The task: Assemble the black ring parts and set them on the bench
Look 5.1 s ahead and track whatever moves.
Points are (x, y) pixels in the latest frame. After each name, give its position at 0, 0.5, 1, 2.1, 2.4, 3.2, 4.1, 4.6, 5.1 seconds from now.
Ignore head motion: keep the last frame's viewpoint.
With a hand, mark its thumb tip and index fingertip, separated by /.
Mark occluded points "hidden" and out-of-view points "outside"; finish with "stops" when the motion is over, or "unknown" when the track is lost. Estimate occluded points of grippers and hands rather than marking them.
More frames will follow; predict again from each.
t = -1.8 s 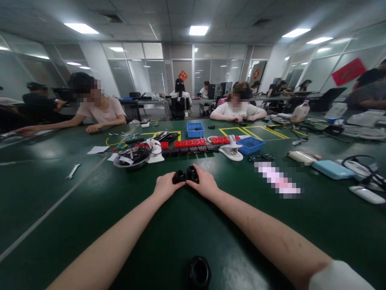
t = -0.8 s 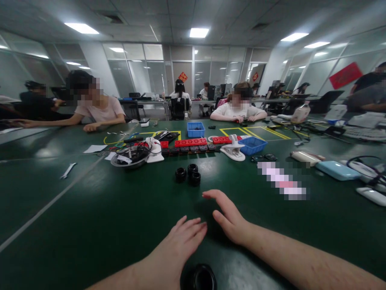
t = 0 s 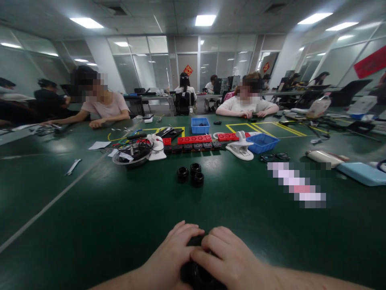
black threaded ring fitting: (201, 273) (197, 272) (199, 277) hidden hidden (194, 279) (203, 279) (195, 274) (193, 273)
left hand: outside/(210, 254) outside/(210, 258) outside/(213, 257) (187, 174)/(187, 167) (188, 183)/(185, 165) outside/(209, 263) outside/(212, 256) (199, 284)/(210, 261) (198, 280)/(210, 257)
right hand: outside/(190, 259) outside outside/(191, 275) outside outside outside outside/(191, 270) unknown

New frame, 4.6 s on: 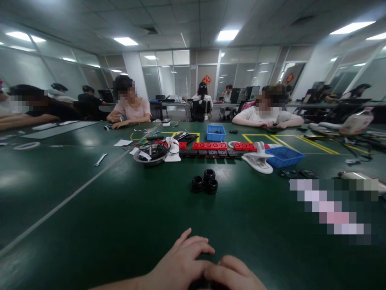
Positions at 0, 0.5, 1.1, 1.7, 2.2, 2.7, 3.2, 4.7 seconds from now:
black threaded ring fitting: (204, 284) (203, 282) (198, 287) outside outside (203, 285) outside (233, 285)
black hexagonal ring nut: hidden hidden (197, 289) outside outside (201, 288) outside (237, 286)
left hand: outside/(220, 275) outside/(221, 271) outside/(219, 272) outside/(223, 265) outside/(223, 271) outside/(220, 261) outside/(223, 269) outside

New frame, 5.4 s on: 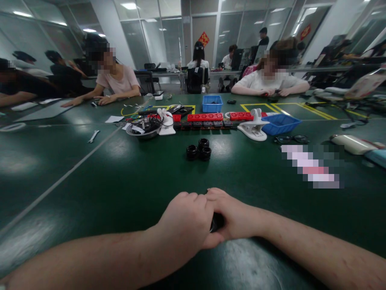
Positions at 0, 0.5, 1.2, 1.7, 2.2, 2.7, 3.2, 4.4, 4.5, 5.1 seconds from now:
black threaded ring fitting: (214, 222) (211, 232) (213, 223) (210, 229) (208, 225) (209, 222) (212, 228) (213, 228) (213, 228) (218, 223)
left hand: (214, 234)/(204, 215) (208, 236)/(225, 242) (218, 233)/(209, 213) (199, 239)/(219, 238) (207, 246)/(207, 220) (226, 247)/(207, 212) (205, 237)/(217, 237) (204, 236)/(221, 245) (205, 237)/(220, 244) (226, 233)/(210, 218)

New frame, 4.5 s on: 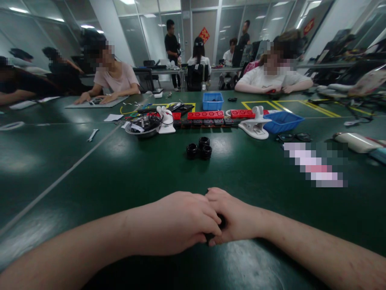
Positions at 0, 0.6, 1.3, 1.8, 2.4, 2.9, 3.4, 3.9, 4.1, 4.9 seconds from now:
black threaded ring fitting: (213, 229) (219, 223) (213, 227) (215, 223) (212, 227) (214, 224) (213, 224) (213, 226) (211, 225) (207, 222)
black hexagonal ring nut: (218, 225) (221, 222) (218, 223) (219, 222) (218, 223) (218, 223) (217, 223) (217, 223) (216, 223) (211, 222)
left hand: (206, 238)/(222, 246) (227, 234)/(211, 218) (205, 239)/(216, 234) unknown
right hand: (212, 245)/(207, 226) (209, 245)/(208, 224) (210, 245)/(204, 224) (208, 244)/(206, 223) (211, 243)/(207, 225) (207, 246)/(203, 223) (208, 248)/(199, 220) (210, 243)/(206, 222) (210, 245)/(202, 221) (212, 253)/(198, 214)

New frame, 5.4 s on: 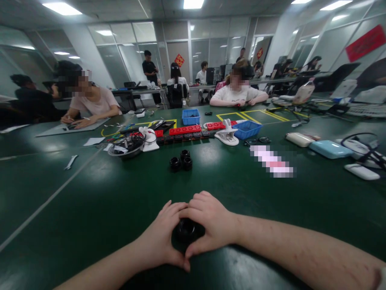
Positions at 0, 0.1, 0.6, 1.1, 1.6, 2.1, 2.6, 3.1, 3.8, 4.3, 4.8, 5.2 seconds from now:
black threaded ring fitting: (186, 230) (186, 231) (185, 231) (186, 230) (186, 227) (183, 227) (183, 225) (183, 225) (183, 226) (183, 226) (185, 227) (176, 228)
black hexagonal ring nut: (189, 230) (190, 228) (206, 206) (209, 208) (208, 215) (209, 220) (209, 218) (206, 223) stops
left hand: (187, 264)/(192, 210) (193, 261)/(196, 213) (194, 253)/(192, 225) (186, 249)/(192, 208) (186, 245)/(192, 217) (185, 243)/(187, 222) (185, 240)/(189, 220) (185, 240)/(190, 220) (185, 241)/(190, 220) (185, 240)/(189, 220) (182, 247)/(184, 199) (183, 248)/(183, 201)
right hand: (184, 265)/(182, 219) (180, 260)/(184, 222) (199, 223)/(194, 193) (205, 218)/(205, 201) (205, 222)/(210, 219) (207, 231)/(210, 225) (209, 231)/(210, 228) (216, 229)/(209, 230) (208, 242)/(211, 230) (207, 244)/(212, 229) (196, 219)/(196, 204) (178, 231)/(176, 223)

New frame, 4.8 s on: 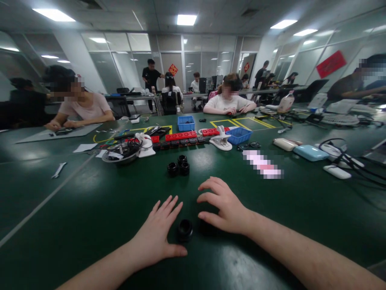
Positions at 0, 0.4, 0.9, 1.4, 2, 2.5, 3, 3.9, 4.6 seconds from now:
black threaded ring fitting: (185, 230) (177, 233) (205, 183) (238, 173) (266, 182) (277, 186) (280, 184) (283, 187) (283, 187)
right hand: (198, 219)/(197, 206) (180, 235)/(176, 227) (202, 187)/(203, 183) (233, 175)/(233, 169) (259, 184)/(262, 181) (268, 186)/(271, 185) (271, 183)/(274, 183) (278, 182)/(280, 170) (201, 242)/(190, 209)

